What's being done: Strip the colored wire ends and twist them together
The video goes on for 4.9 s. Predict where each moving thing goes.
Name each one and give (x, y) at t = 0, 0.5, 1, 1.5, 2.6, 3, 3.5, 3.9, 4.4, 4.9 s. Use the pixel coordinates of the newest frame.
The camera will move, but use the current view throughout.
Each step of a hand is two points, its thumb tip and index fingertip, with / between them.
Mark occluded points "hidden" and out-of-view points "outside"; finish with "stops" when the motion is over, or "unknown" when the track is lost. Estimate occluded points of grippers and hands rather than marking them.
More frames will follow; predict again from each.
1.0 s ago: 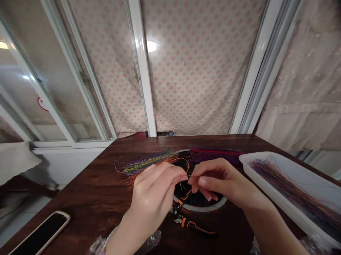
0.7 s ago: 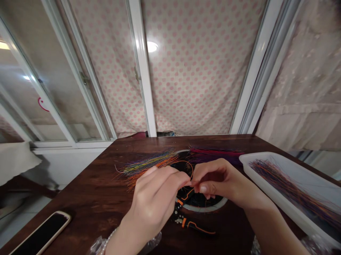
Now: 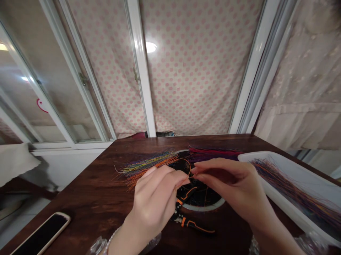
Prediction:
thin orange wire strands: (189, 170) (189, 172) (188, 180) (190, 176) (190, 171) (194, 175) (191, 181) (197, 197) (201, 190) (205, 191)
left hand: (179, 178)/(187, 182) (175, 174)/(186, 184) (177, 176)/(185, 191) (170, 185)/(188, 196) (178, 179)/(187, 186) (178, 188)/(191, 192) (177, 176)/(186, 190) (194, 194)/(184, 210) (197, 189)/(192, 208) (207, 201)/(207, 217)
right hand: (194, 176)/(194, 167) (198, 177)/(204, 174) (208, 183)/(214, 190) (203, 193)/(201, 188) (210, 175)/(200, 179) (206, 182)/(211, 179) (216, 187)/(222, 196) (226, 210)/(221, 219) (214, 189)/(218, 207) (216, 177)/(227, 197)

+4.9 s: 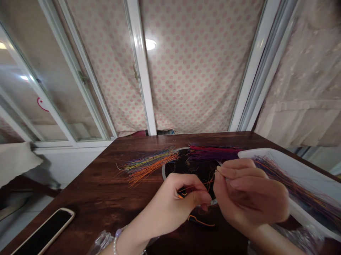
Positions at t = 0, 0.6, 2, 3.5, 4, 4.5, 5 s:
thin orange wire strands: (205, 185) (200, 174) (210, 163) (217, 170) (198, 163) (195, 165) (195, 163)
left hand: (207, 195)/(207, 209) (200, 182)/(194, 198) (204, 188)/(202, 194) (224, 199)/(223, 220) (194, 172)/(195, 163) (188, 167)/(195, 167) (184, 169)/(189, 161)
right hand: (216, 172)/(227, 190) (216, 154)/(211, 156) (232, 147)/(228, 144) (243, 140)/(239, 140) (211, 154)/(207, 156) (196, 163)/(197, 162) (197, 160)/(196, 164)

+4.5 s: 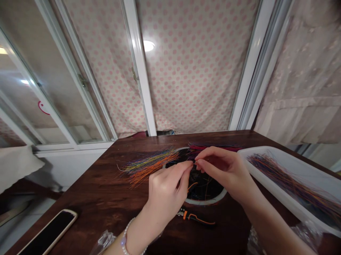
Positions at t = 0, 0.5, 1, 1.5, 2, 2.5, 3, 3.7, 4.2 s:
thin orange wire strands: (194, 164) (193, 162) (192, 171) (194, 164) (194, 167) (195, 172) (195, 174) (204, 178) (177, 158)
left hand: (187, 166)/(193, 165) (183, 167)/(188, 160) (191, 167)/(192, 177) (187, 166)/(189, 168) (187, 165)/(191, 170) (196, 172)/(194, 184) (195, 167)/(196, 176) (205, 179)/(199, 185) (184, 153)/(180, 154)
right hand: (195, 162)/(195, 161) (196, 159)/(195, 163) (194, 168)/(194, 174) (200, 162)/(197, 168) (200, 164)/(198, 170) (200, 168)/(197, 172) (213, 177)/(196, 168) (213, 169)/(201, 170) (179, 168)/(170, 168)

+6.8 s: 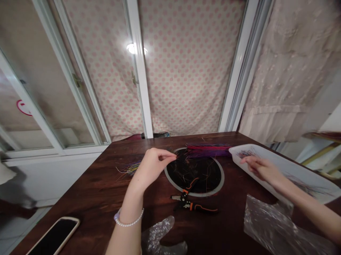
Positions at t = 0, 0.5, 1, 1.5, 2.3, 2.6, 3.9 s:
orange and black wire stripper: (188, 201) (188, 201) (188, 201) (188, 197) (206, 158) (208, 160) (226, 163)
left hand: (175, 158)/(178, 157) (163, 164)/(161, 161) unknown

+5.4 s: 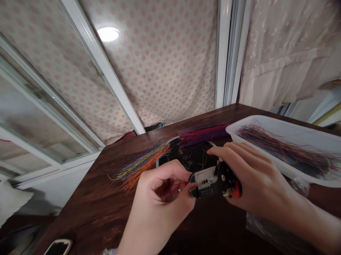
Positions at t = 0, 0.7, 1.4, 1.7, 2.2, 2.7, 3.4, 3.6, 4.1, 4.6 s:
orange and black wire stripper: (222, 180) (224, 178) (226, 174) (225, 174) (224, 172) (224, 170) stops
thin orange wire strands: (194, 186) (201, 181) (205, 176) (205, 175) (203, 172) (202, 169) stops
left hand: (193, 184)/(196, 192) (203, 178)/(196, 195) (201, 182)/(187, 173) (204, 184)/(189, 173) (201, 177)/(192, 172) (203, 175)/(193, 171) (202, 173)/(199, 170) (200, 171)/(196, 169) (201, 174)/(199, 170) (200, 173)/(196, 169)
right hand: (232, 173)/(209, 158) (233, 169)/(213, 157) (234, 168)/(215, 158) (231, 165)/(216, 159) (230, 164)/(214, 159) (232, 165)/(215, 160) (231, 165)/(216, 162) (230, 164)/(216, 162) (230, 162)/(216, 162) (229, 166)/(215, 162)

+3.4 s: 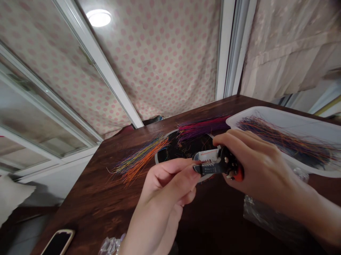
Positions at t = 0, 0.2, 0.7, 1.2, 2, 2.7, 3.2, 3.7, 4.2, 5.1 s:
orange and black wire stripper: (223, 161) (223, 161) (223, 161) (223, 160) (222, 159) (223, 158) (223, 159) (222, 158) (228, 153) (214, 159)
left hand: (201, 167)/(197, 164) (199, 165)/(194, 163) (201, 168)/(198, 164) (199, 167)/(195, 162) (198, 166)/(194, 164) (197, 165)/(194, 181) (199, 166)/(201, 164) (198, 163)/(200, 174) (197, 157)/(201, 171) (196, 162)/(197, 167)
right hand: (232, 157)/(216, 154) (231, 156)/(216, 154) (231, 155)/(216, 155) (229, 158)/(214, 155) (228, 158)/(212, 153) (228, 157)/(213, 152) (230, 158)/(215, 154) (228, 157)/(215, 152) (218, 158)/(214, 162) (218, 160)/(205, 151)

